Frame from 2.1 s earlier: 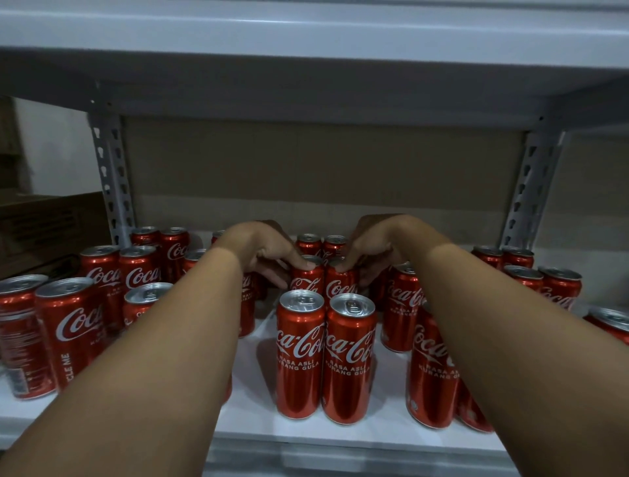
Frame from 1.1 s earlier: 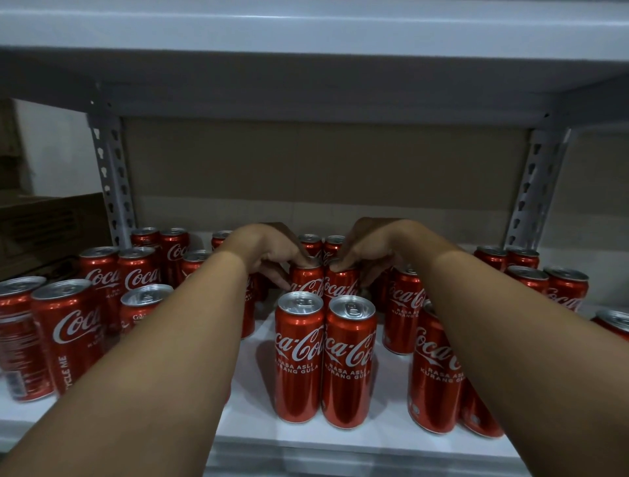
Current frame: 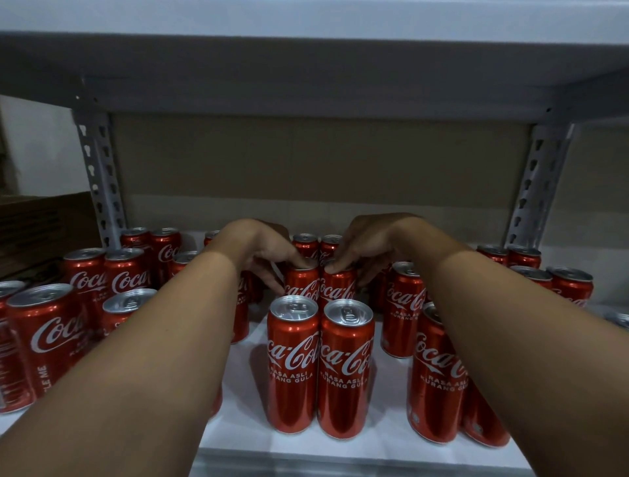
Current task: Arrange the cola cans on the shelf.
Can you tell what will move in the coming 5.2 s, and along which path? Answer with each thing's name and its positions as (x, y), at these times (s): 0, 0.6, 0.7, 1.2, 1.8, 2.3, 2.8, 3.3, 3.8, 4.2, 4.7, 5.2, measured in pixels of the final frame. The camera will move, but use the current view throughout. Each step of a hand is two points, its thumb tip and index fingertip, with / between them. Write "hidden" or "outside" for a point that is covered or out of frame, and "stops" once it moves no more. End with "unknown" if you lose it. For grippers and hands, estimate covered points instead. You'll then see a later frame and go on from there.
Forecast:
red Coca-Cola can: (305, 247) (305, 247) (305, 246) (305, 248) (304, 248) (304, 248) (305, 248) (303, 249) (304, 249) (289, 274) stops
red Coca-Cola can: hidden hidden hidden hidden hidden hidden hidden hidden hidden (238, 254) (238, 254) (229, 240)
left hand: (314, 266)/(302, 273) (315, 240)/(291, 236) (317, 243)/(291, 237) (316, 239)/(301, 243) (305, 242)/(302, 247) (307, 242)/(300, 246) (310, 241)/(301, 244) (297, 239)/(297, 243) (297, 242)/(299, 245) (259, 234)/(262, 237) (218, 226)/(218, 215) (210, 238)/(207, 231)
right hand: (330, 275)/(335, 266) (322, 239)/(340, 223) (320, 243)/(341, 222) (320, 242)/(341, 226) (331, 245)/(343, 249) (328, 246)/(335, 246) (325, 245)/(342, 240) (325, 248)/(336, 248) (325, 245)/(338, 246) (302, 223)/(317, 207) (241, 231)/(252, 212) (225, 246)/(249, 224)

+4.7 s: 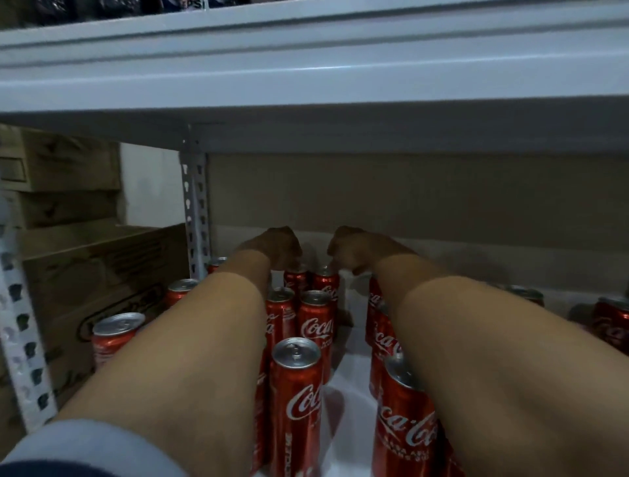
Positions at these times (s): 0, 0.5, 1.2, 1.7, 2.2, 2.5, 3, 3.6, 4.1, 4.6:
left hand: (300, 261)/(298, 249) (289, 271)/(285, 263) (296, 264)/(292, 266) (298, 266)/(288, 270) (295, 268)/(289, 267) (300, 269)/(294, 275) (286, 268)/(286, 267) (301, 268)/(293, 267) (303, 271)/(291, 268) (291, 258)/(288, 263)
right hand: (325, 268)/(332, 247) (307, 282)/(327, 258) (309, 280)/(326, 270) (310, 282)/(325, 272) (310, 280)/(325, 272) (319, 285)/(323, 274) (316, 277)/(326, 270) (313, 279)/(327, 271) (318, 280)/(325, 271) (304, 270)/(303, 261)

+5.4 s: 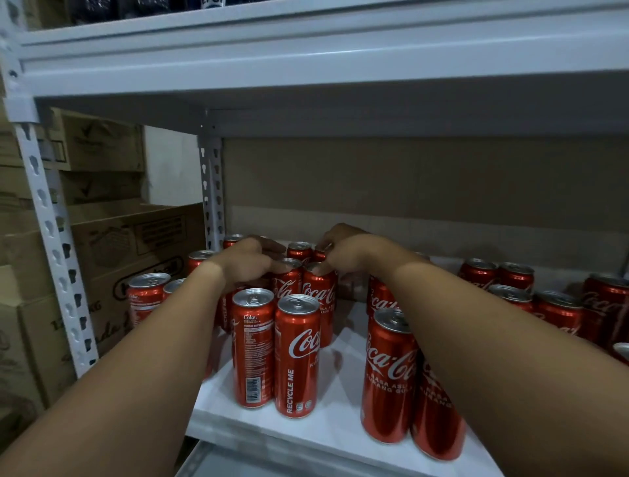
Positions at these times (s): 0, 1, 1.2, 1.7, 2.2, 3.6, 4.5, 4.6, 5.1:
left hand: (291, 270)/(286, 252) (290, 269)/(292, 252) (293, 271)/(289, 254) (292, 272)/(288, 257) (293, 270)/(288, 255) (264, 344)/(247, 283) (266, 377)/(240, 308) stops
right hand: (315, 269)/(318, 252) (314, 269)/(313, 248) (310, 272)/(315, 249) (306, 274)/(315, 251) (311, 274)/(313, 253) (281, 367)/(329, 293) (278, 386)/(321, 309) (274, 387)/(322, 309) (272, 392)/(320, 315)

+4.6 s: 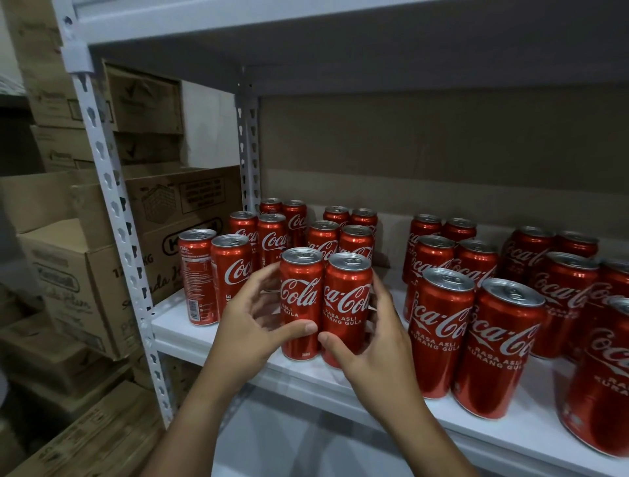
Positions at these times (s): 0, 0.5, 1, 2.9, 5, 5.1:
red Coca-Cola can: (346, 310) (346, 307) (346, 308) (324, 310) stops
left hand: (314, 330)/(286, 262) (314, 327)/(286, 260) (309, 323)/(285, 264) (198, 251)/(187, 224) (198, 294)/(184, 254) (192, 290)/(184, 251)

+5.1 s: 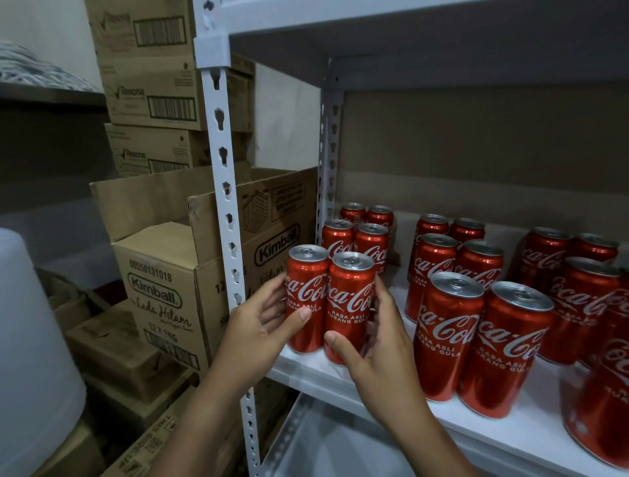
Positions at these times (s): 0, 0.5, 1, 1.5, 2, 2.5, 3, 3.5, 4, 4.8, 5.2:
red Coca-Cola can: (371, 244) (371, 244) (371, 244) (371, 244) (371, 256) stops
left hand: (310, 315)/(294, 268) (315, 318)/(296, 271) (305, 268)/(292, 229) (345, 219)/(332, 210) (347, 237)/(335, 228) (340, 235)/(337, 219) (343, 230)/(343, 219) (344, 229)/(341, 219) (341, 228)/(344, 218) (341, 199)/(345, 201) (349, 207)/(352, 202)
right hand: (323, 336)/(369, 271) (319, 340)/(367, 271) (309, 306)/(383, 240) (368, 219)/(372, 218) (363, 236)/(374, 223) (364, 242)/(364, 223) (361, 244)/(362, 225) (360, 241)/(362, 223) (355, 240)/(368, 228) (384, 206)/(385, 205) (383, 212)/(378, 199)

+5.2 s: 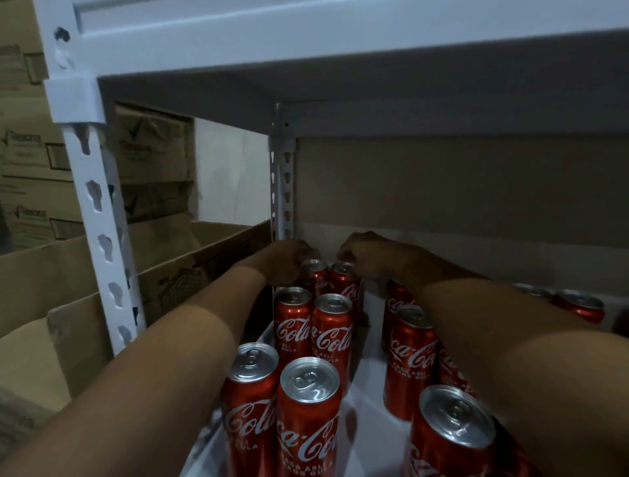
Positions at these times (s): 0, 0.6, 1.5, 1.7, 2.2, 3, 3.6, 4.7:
left hand: (308, 268)/(311, 260) (314, 268)/(316, 257) (314, 267)/(316, 251) (316, 266)/(311, 251) (321, 270)/(318, 271) (305, 245)/(306, 248) (269, 324)/(279, 306) (256, 358)/(268, 335)
right hand: (348, 271)/(342, 254) (342, 282)/(342, 248) (340, 275)/(337, 245) (340, 276)/(340, 244) (340, 283)/(346, 243) (334, 268)/(344, 232) (254, 400)/(262, 319) (275, 432)/(279, 318)

